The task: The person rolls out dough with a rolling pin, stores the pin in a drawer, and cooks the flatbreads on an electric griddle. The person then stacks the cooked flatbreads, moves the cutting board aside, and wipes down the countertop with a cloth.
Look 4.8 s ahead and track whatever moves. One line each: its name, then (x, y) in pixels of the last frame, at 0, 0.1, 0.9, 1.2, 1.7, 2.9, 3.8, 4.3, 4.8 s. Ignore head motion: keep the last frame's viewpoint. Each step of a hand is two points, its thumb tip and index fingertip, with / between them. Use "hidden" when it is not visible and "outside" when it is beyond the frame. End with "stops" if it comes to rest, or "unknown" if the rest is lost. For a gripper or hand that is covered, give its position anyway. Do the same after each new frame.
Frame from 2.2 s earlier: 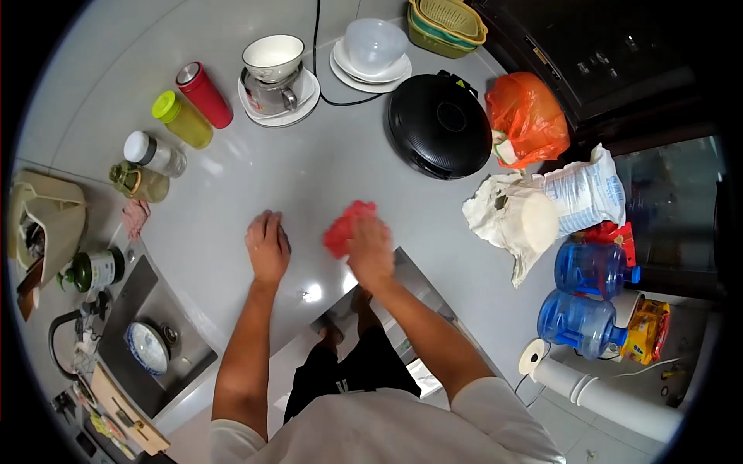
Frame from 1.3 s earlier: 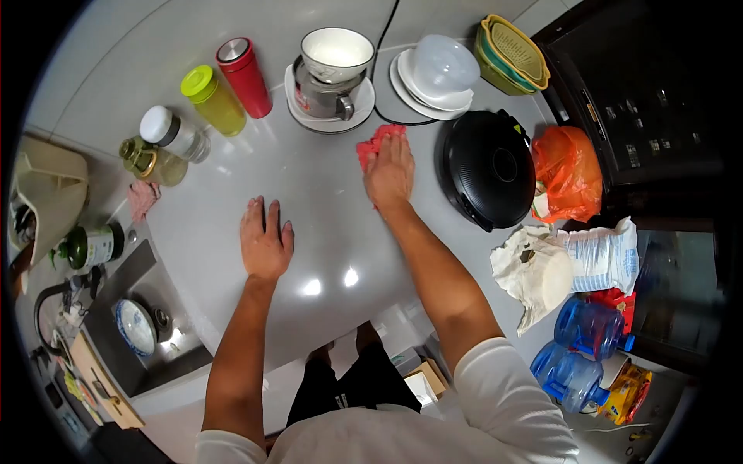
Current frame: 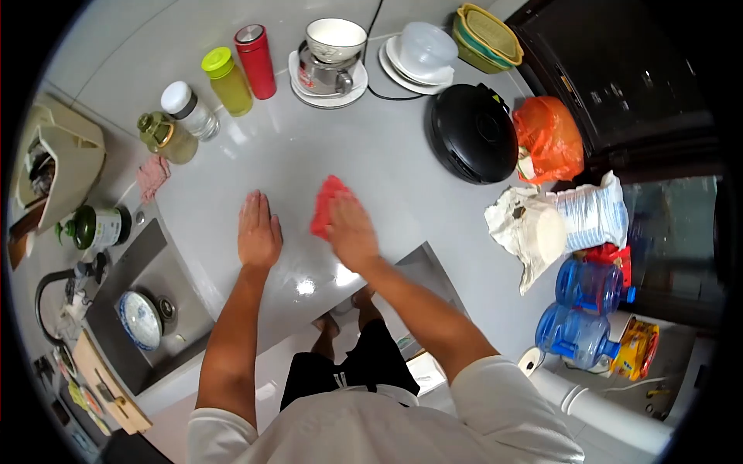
red cleaning cloth: (332, 206) (384, 202) (326, 165) (272, 145) (260, 124) (245, 265) (221, 311) (169, 247) (176, 277)
left hand: (272, 216)/(262, 194) (273, 224)/(264, 202) (258, 205)/(241, 181) (261, 194)/(249, 171) (225, 233)/(212, 215) (224, 315)/(211, 300) (190, 337)/(183, 323) (175, 310)/(166, 296) (183, 342)/(173, 328)
right hand: (329, 224)/(334, 198) (380, 219)/(389, 196) (314, 179)/(332, 154) (277, 166)/(274, 139) (257, 137)/(262, 112) (252, 285)/(243, 258) (217, 325)/(222, 304) (170, 263)/(167, 236) (188, 285)/(171, 271)

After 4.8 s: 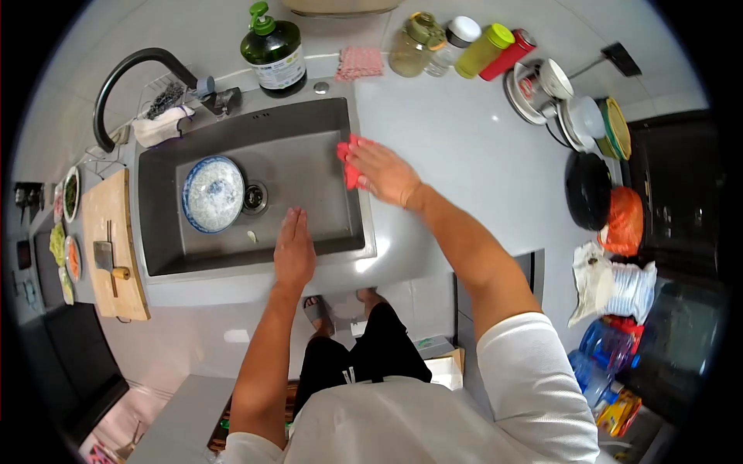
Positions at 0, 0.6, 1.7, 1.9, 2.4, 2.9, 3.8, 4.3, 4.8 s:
red cleaning cloth: (353, 162) (401, 248) (387, 193) (411, 216) (437, 201) (521, 222) (463, 168) (357, 258) (228, 265)
left hand: (306, 234)/(303, 213) (309, 264)/(310, 243) (320, 236)/(315, 216) (323, 248)/(319, 228) (351, 254)/(351, 234) (458, 224)/(466, 208) (356, 205)/(359, 185) (238, 289)/(230, 269) (180, 278)/(172, 261)
right hand: (362, 178)/(351, 154) (382, 245)/(415, 244) (387, 214)/(389, 189) (421, 201)/(415, 191) (428, 218)/(428, 196) (506, 221)/(525, 216) (453, 185)/(458, 159) (339, 281)/(348, 251) (231, 268)/(228, 251)

